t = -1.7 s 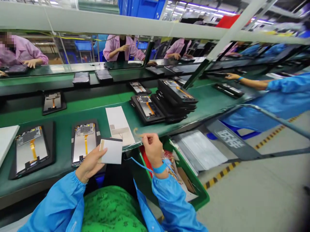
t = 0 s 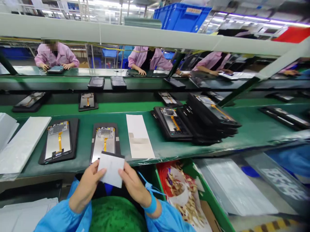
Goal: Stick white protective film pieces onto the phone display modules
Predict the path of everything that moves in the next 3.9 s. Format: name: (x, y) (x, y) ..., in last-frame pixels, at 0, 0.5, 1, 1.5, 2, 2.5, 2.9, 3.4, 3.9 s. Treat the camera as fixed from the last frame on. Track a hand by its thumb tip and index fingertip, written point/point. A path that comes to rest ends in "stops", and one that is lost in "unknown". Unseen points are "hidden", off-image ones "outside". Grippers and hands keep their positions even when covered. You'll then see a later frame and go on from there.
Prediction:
white rectangular film piece with dark edge: (111, 170) (79, 164) (101, 151) (104, 149) (104, 149) (104, 148) (104, 149) (104, 149) (113, 135)
display module with orange ribbon cable on black pad: (105, 143) (105, 143) (105, 143) (105, 143) (105, 143) (105, 143) (105, 143) (105, 143) (113, 131)
left hand: (106, 168)/(105, 158) (74, 161)/(73, 154) (97, 148)/(96, 140) (99, 148)/(98, 141) (96, 149)/(99, 143) (96, 148)/(99, 143) (97, 148)/(99, 142) (95, 150)/(94, 142) (104, 132)/(102, 128)
right hand: (121, 168)/(116, 161) (104, 143)/(105, 143) (111, 136)/(108, 137) (112, 160)/(109, 152) (112, 158)/(108, 153) (113, 158)/(108, 152) (113, 158)/(108, 152) (113, 157)/(109, 152) (127, 143)/(126, 133)

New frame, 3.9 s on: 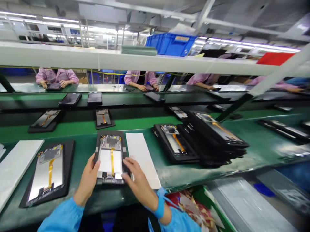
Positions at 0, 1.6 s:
display module with orange ribbon cable on black pad: (110, 157) (140, 123)
left hand: (100, 159)/(98, 152) (91, 183)/(83, 168)
right hand: (127, 172)/(124, 159) (125, 185)/(124, 175)

